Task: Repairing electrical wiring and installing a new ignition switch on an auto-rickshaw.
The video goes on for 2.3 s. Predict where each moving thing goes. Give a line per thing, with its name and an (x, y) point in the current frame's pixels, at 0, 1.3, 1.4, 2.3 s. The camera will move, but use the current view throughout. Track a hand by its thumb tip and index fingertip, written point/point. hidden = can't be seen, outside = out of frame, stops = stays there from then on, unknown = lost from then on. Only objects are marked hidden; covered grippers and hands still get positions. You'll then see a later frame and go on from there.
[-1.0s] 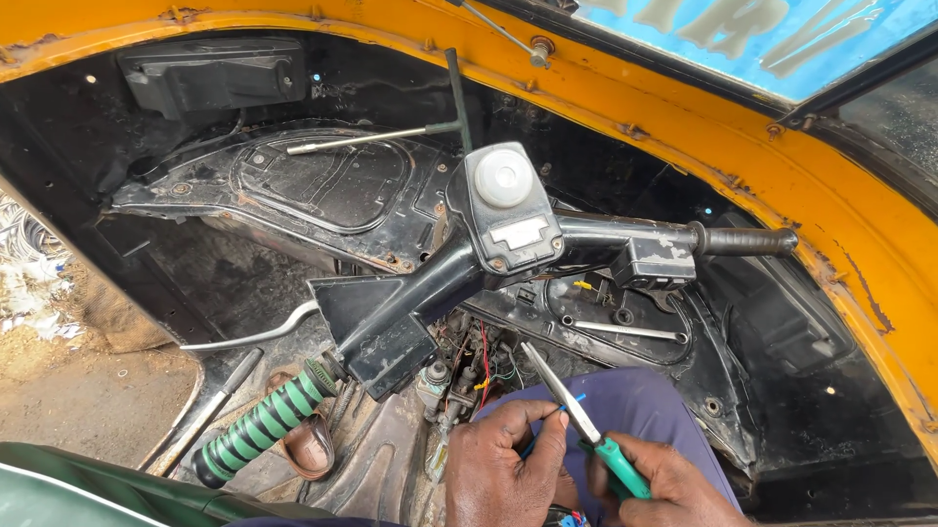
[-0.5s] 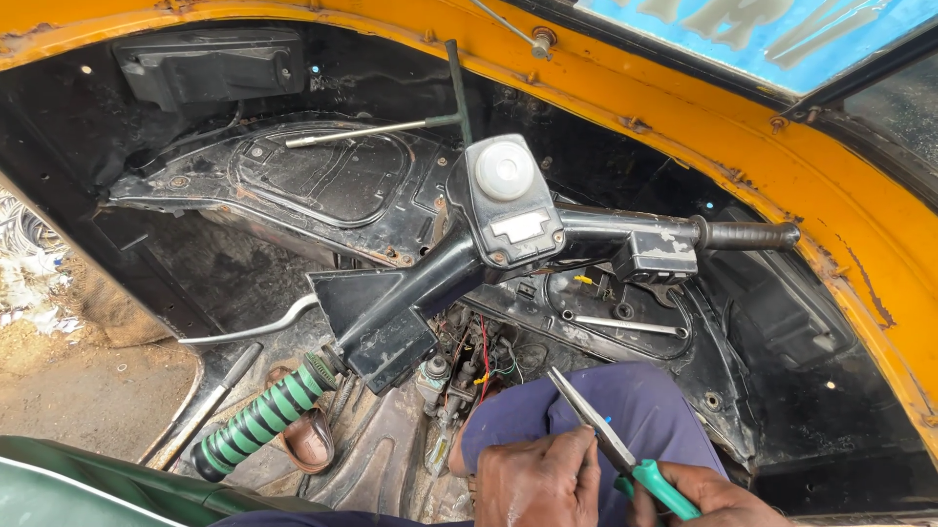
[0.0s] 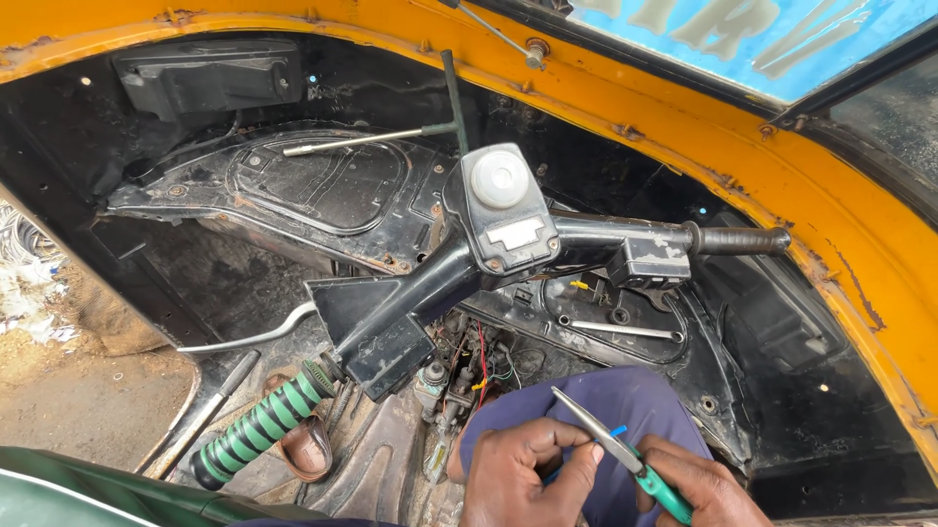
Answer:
left hand: (591, 449)/(590, 452) (609, 457)/(600, 449) (612, 454)/(604, 448) (591, 445)/(590, 437)
right hand: (661, 513)/(648, 500) (656, 522)/(648, 499) (659, 513)/(650, 490) outside/(655, 509)

